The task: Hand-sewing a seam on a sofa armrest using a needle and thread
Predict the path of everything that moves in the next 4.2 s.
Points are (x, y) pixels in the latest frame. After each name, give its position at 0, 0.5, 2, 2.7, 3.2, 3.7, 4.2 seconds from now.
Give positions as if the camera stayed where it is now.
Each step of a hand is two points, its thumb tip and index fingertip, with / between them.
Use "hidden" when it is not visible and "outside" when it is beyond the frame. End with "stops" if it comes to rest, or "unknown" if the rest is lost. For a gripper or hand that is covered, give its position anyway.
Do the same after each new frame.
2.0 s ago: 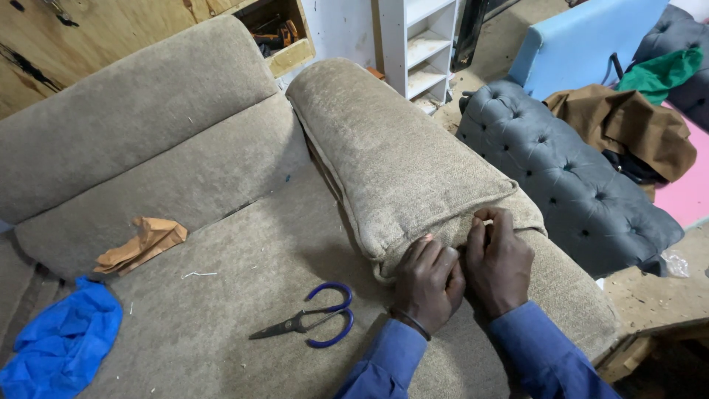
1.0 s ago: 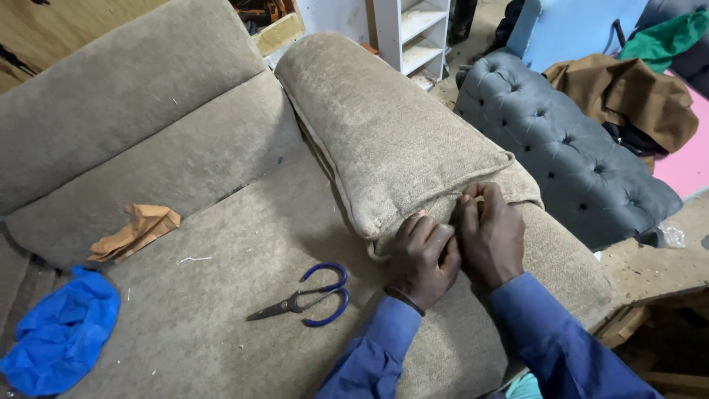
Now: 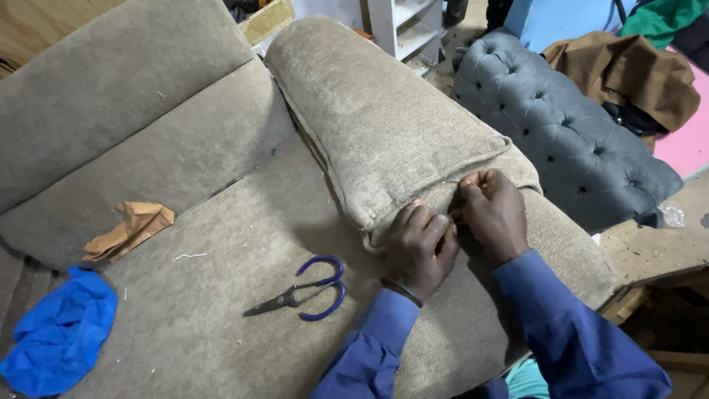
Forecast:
curved needle with thread: (455, 183) (450, 183) (447, 180) (438, 186) (451, 182) (466, 178) (484, 173)
left hand: (451, 223)/(446, 226) (451, 224)/(445, 227) (427, 200)/(429, 191) (417, 206)/(409, 206) (420, 212)/(414, 208) (404, 228)/(399, 225) (480, 226)/(479, 211)
right hand: (462, 186)/(461, 188) (453, 186)/(453, 190) (463, 187)/(454, 177) (444, 183)/(451, 181) (422, 217)/(421, 206) (406, 226)/(407, 228) (509, 176)/(488, 185)

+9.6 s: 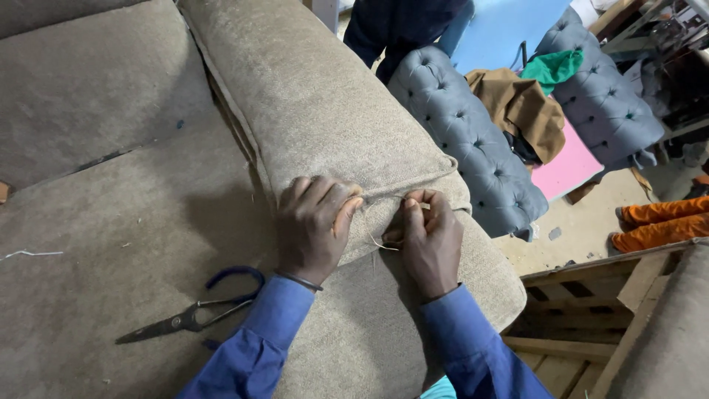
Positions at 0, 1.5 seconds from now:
left hand: (364, 197)/(358, 193) (351, 206)/(364, 210)
right hand: (409, 203)/(403, 199) (397, 217)/(403, 212)

